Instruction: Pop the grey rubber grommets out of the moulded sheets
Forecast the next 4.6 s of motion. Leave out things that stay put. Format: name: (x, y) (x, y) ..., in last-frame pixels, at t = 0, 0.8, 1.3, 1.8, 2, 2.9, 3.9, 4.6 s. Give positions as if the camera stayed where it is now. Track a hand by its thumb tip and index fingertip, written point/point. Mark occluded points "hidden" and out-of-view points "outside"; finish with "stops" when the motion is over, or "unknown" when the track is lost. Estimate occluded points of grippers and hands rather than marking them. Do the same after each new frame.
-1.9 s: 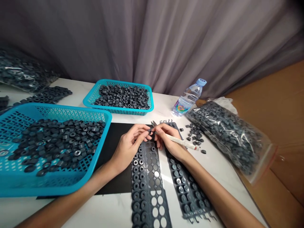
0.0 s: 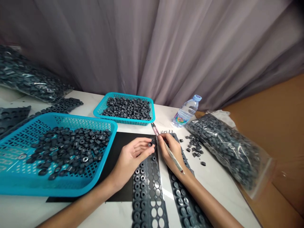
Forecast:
white pencil-like tool: (173, 157) (170, 157) (170, 157) (170, 157) (170, 157) (171, 157) (156, 162) (148, 167)
grey rubber grommet: (151, 144) (157, 158) (157, 158) (157, 161) (157, 161) (152, 156) (147, 149) (148, 147)
left hand: (154, 149)/(152, 142) (158, 161)/(158, 156) (159, 163)/(159, 155) (158, 164)/(159, 159) (157, 165)/(159, 159) (155, 160)/(152, 154) (146, 148)/(149, 144) (148, 150)/(148, 145)
right hand: (161, 138)/(159, 140) (157, 140)/(155, 142) (157, 140)/(155, 142) (157, 140)/(155, 142) (157, 140)/(155, 143) (156, 141)/(154, 143) (156, 145)/(149, 140) (151, 149)/(149, 149)

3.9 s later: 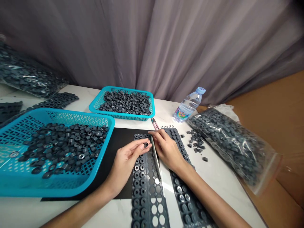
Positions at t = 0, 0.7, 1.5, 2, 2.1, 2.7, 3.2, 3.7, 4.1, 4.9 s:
white pencil-like tool: (156, 158) (148, 164) stops
left hand: (145, 144)/(149, 140) (147, 147)/(147, 141) (148, 147)/(147, 143) (148, 146)/(148, 143) (147, 146)/(148, 144) (149, 148)/(149, 145) (150, 150)/(149, 147) (149, 152)/(145, 153) (148, 152)/(145, 153) (149, 148)/(147, 147)
right hand: (156, 141)/(148, 136) (151, 145)/(148, 145) (152, 143)/(150, 146) (152, 145)/(149, 148) (150, 147)/(149, 148) (151, 147)/(150, 149) (150, 147)/(149, 151) (150, 149)/(149, 151) (150, 149)/(149, 151) (151, 146)/(149, 149)

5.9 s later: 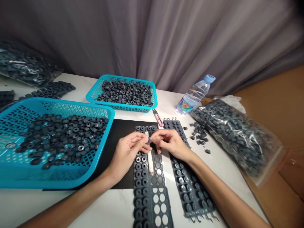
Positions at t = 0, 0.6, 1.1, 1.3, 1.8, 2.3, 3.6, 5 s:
white pencil-like tool: (150, 156) (150, 156) (150, 156) (150, 156) (150, 156) (150, 156) (153, 151) (182, 132)
left hand: (150, 138)/(149, 139) (150, 138)/(150, 139) (150, 137)/(149, 139) (150, 137)/(150, 138) (151, 138)/(149, 139) (146, 132)/(151, 137) (91, 126)/(97, 124) (153, 130)/(157, 129)
right hand: (153, 140)/(152, 143) (152, 141)/(152, 143) (152, 141)/(152, 142) (153, 141)/(152, 142) (152, 142)/(152, 144) (153, 140)/(150, 141) (151, 145)/(146, 128) (171, 118)/(165, 123)

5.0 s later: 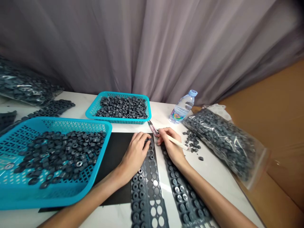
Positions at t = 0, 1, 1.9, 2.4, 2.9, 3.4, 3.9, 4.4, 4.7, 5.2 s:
white pencil-like tool: (175, 141) (173, 142) (171, 142) (173, 141) (174, 144) (170, 158) stops
left hand: (149, 141)/(153, 140) (149, 141)/(150, 141) (150, 140)/(152, 142) (146, 133)/(148, 132) (153, 138)/(153, 132) (152, 138)/(152, 132) (152, 137)/(152, 132) (153, 139)/(154, 134) (154, 139)/(154, 135) (154, 139)/(153, 137)
right hand: (164, 129)/(159, 134) (156, 138)/(156, 139) (155, 139)/(155, 139) (156, 135)/(156, 137) (157, 132)/(156, 136) (157, 140)/(155, 135) stops

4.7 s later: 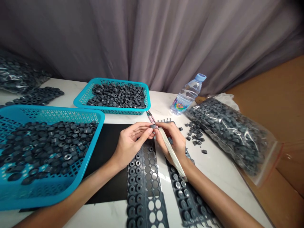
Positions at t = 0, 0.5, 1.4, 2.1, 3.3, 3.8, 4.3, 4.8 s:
right hand: (157, 132)/(156, 125) (157, 133)/(155, 125) (157, 133)/(156, 126) (158, 134)/(156, 130) (156, 136)/(156, 133) (157, 134)/(155, 132) (155, 134)/(152, 130) (154, 129)/(155, 127)

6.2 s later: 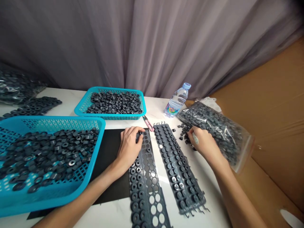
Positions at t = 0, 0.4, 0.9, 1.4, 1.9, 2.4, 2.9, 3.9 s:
white pencil-like tool: (195, 138) (177, 143) (167, 129) (163, 130) (163, 131) (162, 133) (167, 136) (166, 138)
grey rubber grommet: hidden hidden hidden hidden hidden hidden (145, 130) (150, 135)
left hand: (141, 135)/(145, 132) (139, 134)/(143, 131) (139, 132)/(141, 130) (140, 132)/(142, 131) (143, 135)/(145, 133) (136, 128)/(138, 130) (143, 130)/(147, 127) (152, 139)/(151, 134)
right hand: (190, 132)/(191, 135) (163, 132)/(159, 128) (148, 130)/(150, 132) (147, 133)/(147, 133) (147, 132)/(148, 133) (147, 134)/(147, 134) (150, 126)/(149, 132) (148, 131)/(149, 133)

